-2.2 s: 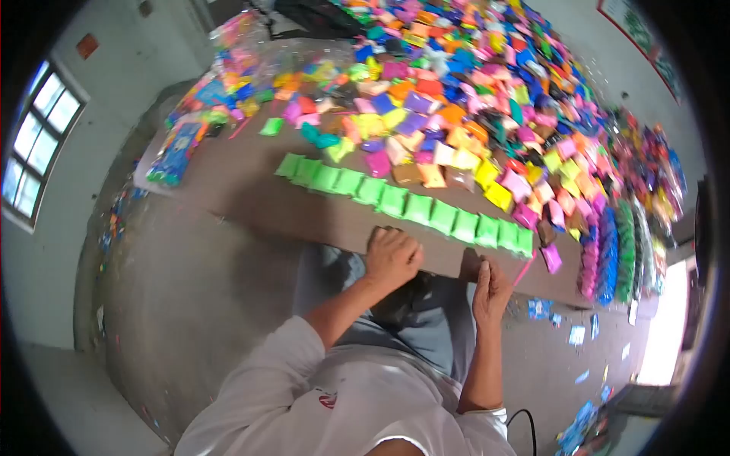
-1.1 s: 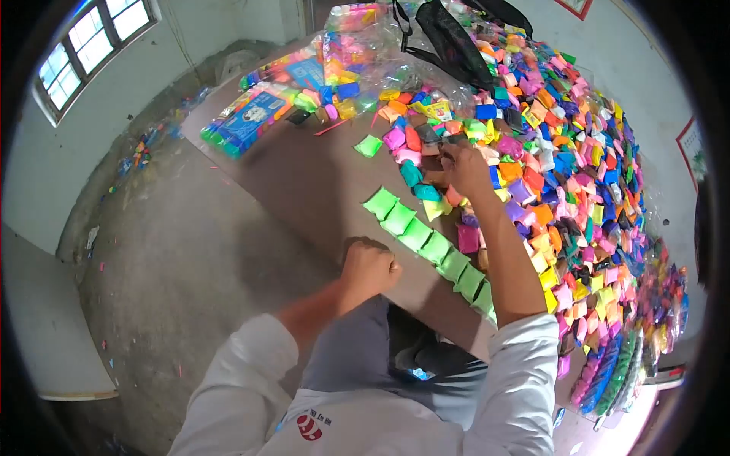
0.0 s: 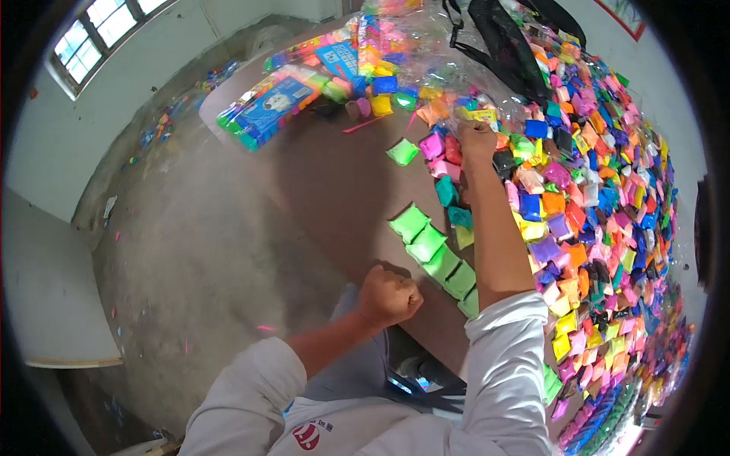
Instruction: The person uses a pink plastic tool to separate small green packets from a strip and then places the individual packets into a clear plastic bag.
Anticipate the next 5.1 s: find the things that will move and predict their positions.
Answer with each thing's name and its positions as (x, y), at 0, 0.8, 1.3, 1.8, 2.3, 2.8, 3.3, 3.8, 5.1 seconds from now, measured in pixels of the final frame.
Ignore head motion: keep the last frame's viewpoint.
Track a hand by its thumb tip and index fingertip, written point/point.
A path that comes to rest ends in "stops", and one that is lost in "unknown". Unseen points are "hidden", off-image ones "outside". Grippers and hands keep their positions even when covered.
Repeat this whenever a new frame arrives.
clear plastic bag: (462, 114) (480, 358) (453, 402) (466, 439) (458, 451) outside outside (478, 450) (444, 437)
left hand: (414, 295)/(405, 298) (430, 336)/(425, 354) (434, 399)/(429, 403) (428, 446)/(419, 444) (416, 426)/(406, 429) (417, 437)/(419, 421) (416, 450)/(432, 435) (419, 439)/(427, 421) (403, 407)/(404, 402)
right hand: (456, 120)/(459, 125) (494, 395)/(497, 382) (417, 443)/(423, 431) (502, 434)/(507, 417) outside/(505, 455) outside outside outside outside/(480, 448)

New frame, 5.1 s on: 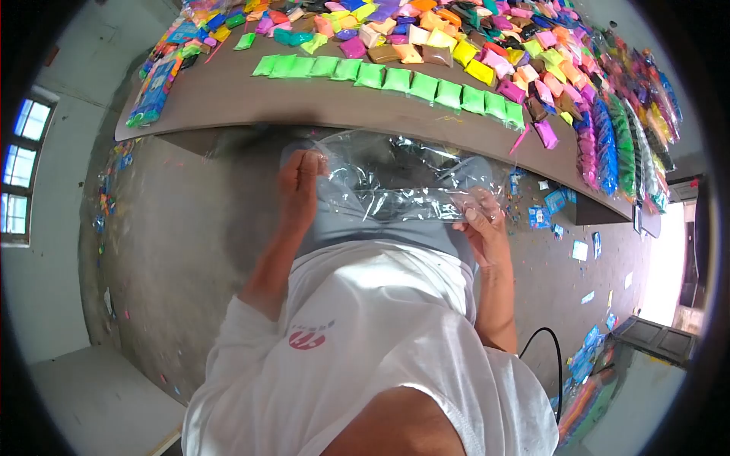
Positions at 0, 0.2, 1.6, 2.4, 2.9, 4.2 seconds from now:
clear plastic bag: (401, 179) (407, 177) (435, 190) (435, 196) (435, 212) (425, 193)
left hand: (312, 154)/(323, 161) (321, 156)/(330, 163) (371, 188)/(363, 175) (369, 196)/(368, 184) (368, 198)/(369, 193) (373, 175)/(374, 192)
right hand: (474, 208)/(474, 190) (487, 197)/(477, 188) (387, 205)/(381, 190) (387, 213)/(375, 185) (383, 218)/(381, 199) (445, 249)/(444, 234)

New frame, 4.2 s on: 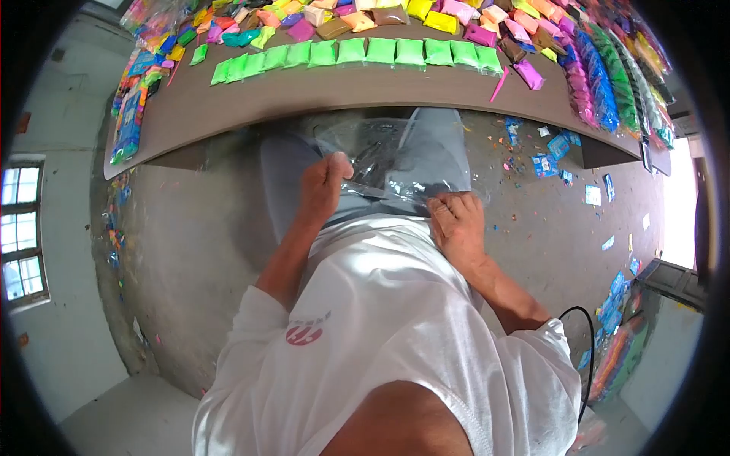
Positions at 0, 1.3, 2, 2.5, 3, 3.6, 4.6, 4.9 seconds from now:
clear plastic bag: (401, 162) (404, 158) (408, 153) (402, 169) (401, 164) (409, 172) (413, 177) (415, 177)
left hand: (341, 155)/(349, 171) (332, 142)/(351, 164) (337, 154)/(345, 173) (328, 156)/(337, 176) (330, 152)/(339, 170) (352, 153)/(353, 169) (347, 161)/(346, 181) (354, 162)/(353, 181)
right hand: (435, 218)/(431, 202) (377, 191)/(376, 169) (405, 192)/(402, 183) (480, 180)/(478, 174) (488, 203)/(488, 197) (456, 167)/(458, 146) (475, 133)/(478, 134) (450, 143)/(450, 140)

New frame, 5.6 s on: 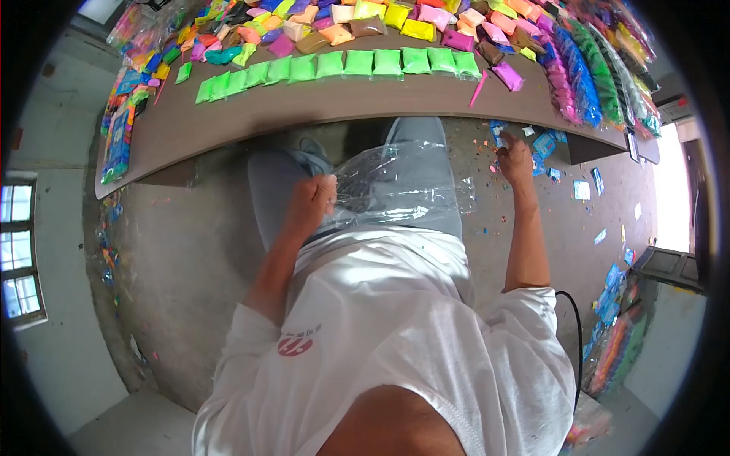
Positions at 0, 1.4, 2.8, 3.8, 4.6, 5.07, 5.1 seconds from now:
clear plastic bag: (401, 185) (397, 186) (405, 192) (406, 195) (411, 196) (404, 190) (404, 191)
left hand: (333, 178)/(333, 199) (335, 176)/(336, 195) (353, 182)/(351, 201) (359, 182)/(356, 201) (361, 180)/(356, 201) (348, 178)/(348, 198) (346, 178)/(346, 198)
right hand: (498, 141)/(501, 140) (447, 152)/(452, 145) (439, 162)/(430, 159) (415, 168)/(410, 168) (491, 144)/(500, 142) (448, 133)/(455, 119) (451, 134)/(458, 123)

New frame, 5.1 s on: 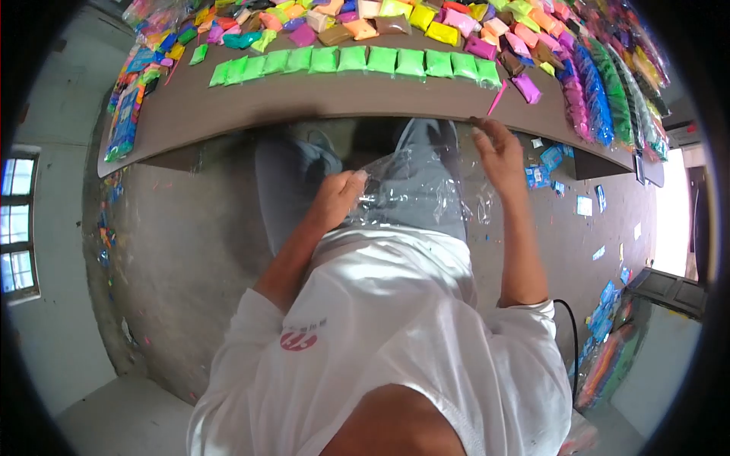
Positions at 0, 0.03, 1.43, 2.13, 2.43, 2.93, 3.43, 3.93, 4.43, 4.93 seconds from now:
clear plastic bag: (417, 192) (417, 192) (407, 195) (465, 204) (539, 236) (527, 191) (436, 183) (440, 189) (393, 177) (384, 162)
left hand: (363, 174)/(360, 195) (360, 174)/(358, 195) (368, 170)/(362, 188) (347, 171)/(348, 193) (354, 179)/(354, 203) (379, 175)/(379, 204) (385, 191)/(379, 192) (379, 187)/(374, 186) (320, 169)/(321, 181) (321, 160)/(318, 165)
right hand: (465, 139)/(473, 126) (469, 141)/(476, 130) (360, 238)/(347, 230) (456, 197)/(448, 204) (555, 222)/(547, 209) (513, 211)/(512, 186) (400, 220)/(385, 197) (381, 220)/(376, 205) (442, 219)/(440, 209) (444, 202)/(443, 198)

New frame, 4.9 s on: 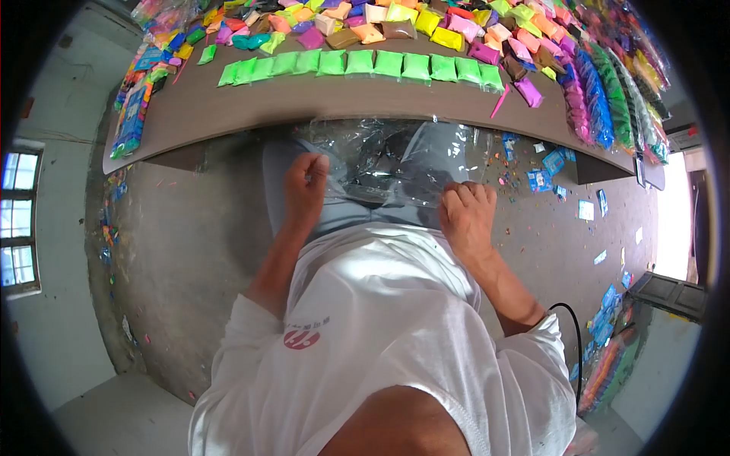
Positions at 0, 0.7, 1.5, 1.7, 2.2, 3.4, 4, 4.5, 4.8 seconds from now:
clear plastic bag: (390, 162) (410, 158) (408, 159) (410, 159) (404, 160) (418, 90) (421, 90) (420, 80) (439, 90)
small green packet: (490, 76) (490, 76) (501, 65) (490, 64) (464, 62) (445, 77) (393, 97) (390, 94) (377, 101)
small green packet: (468, 71) (468, 71) (468, 71) (468, 71) (462, 67) (441, 80) (390, 102) (386, 98) (377, 105)
left hand: (329, 160)/(326, 165) (331, 168)/(329, 169) (336, 178)/(336, 176) (340, 177)/(340, 175) (333, 176)/(336, 177) (370, 76)/(368, 79) (365, 83)/(365, 90) (365, 114)/(357, 96) (364, 118)/(355, 98)
right hand: (448, 202)/(447, 198) (503, 91)/(500, 67) (513, 78)/(509, 58) (485, 75)/(477, 51) (468, 75)/(465, 50) (452, 67)/(452, 68) (392, 86)/(406, 78) (388, 82)/(405, 77) (379, 98)/(389, 83)

